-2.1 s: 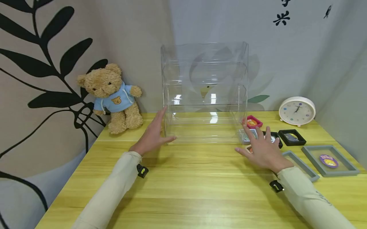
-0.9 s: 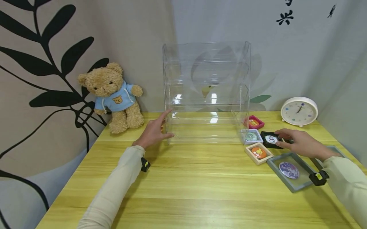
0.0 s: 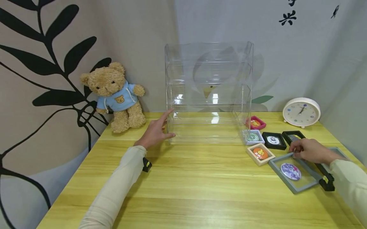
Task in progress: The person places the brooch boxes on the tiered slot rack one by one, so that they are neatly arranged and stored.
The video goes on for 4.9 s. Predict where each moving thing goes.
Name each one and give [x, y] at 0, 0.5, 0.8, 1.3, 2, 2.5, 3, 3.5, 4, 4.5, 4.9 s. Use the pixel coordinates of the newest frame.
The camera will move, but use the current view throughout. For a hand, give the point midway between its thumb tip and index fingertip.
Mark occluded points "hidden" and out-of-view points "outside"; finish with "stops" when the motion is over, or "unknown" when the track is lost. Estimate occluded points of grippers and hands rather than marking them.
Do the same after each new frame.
large gray brooch box with purple and white badge: [291, 172] [293, 167] [292, 164] [284, 146] [263, 123] [255, 112] [251, 93] [247, 78] [234, 58] [227, 43] [225, 33]
right hand: [287, 155] [291, 149] [294, 146] [296, 131] [278, 112] [268, 100] [263, 80] [259, 64] [245, 41] [235, 25] [232, 17]

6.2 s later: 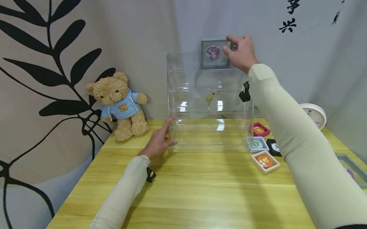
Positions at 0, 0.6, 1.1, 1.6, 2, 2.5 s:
large gray brooch box with purple and white badge: [214, 53] [196, 53] [185, 55] stops
right hand: [222, 41] [205, 49] [187, 59] [193, 65] [217, 123] [256, 153]

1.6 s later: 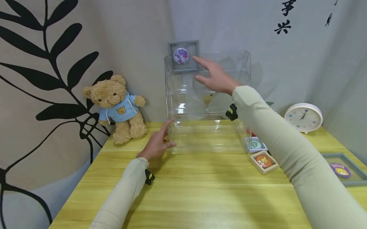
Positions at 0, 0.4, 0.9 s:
right hand: [191, 67] [215, 124] [254, 153]

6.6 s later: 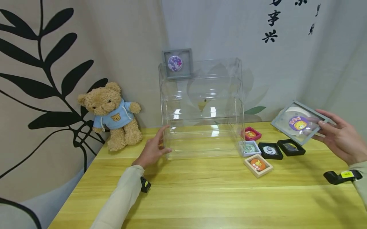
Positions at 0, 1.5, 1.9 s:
large gray brooch box with purple and yellow badge: [299, 123] [244, 72] [228, 59]
right hand: [313, 116] [248, 60] [230, 48]

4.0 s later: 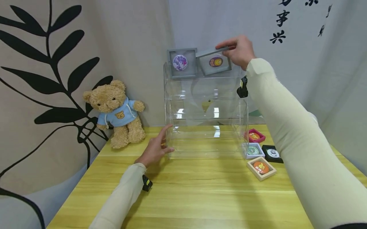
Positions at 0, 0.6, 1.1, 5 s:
right hand: [217, 51] [228, 54] [224, 56] unknown

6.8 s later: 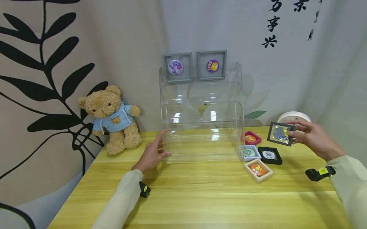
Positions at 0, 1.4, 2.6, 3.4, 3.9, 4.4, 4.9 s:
small black brooch box with blue and yellow badge: [281, 134] [249, 116] [218, 87] [208, 89] [197, 92] [187, 93] [179, 93]
right hand: [281, 129] [249, 110] [216, 82] [205, 85] [196, 87] [187, 86] [180, 87]

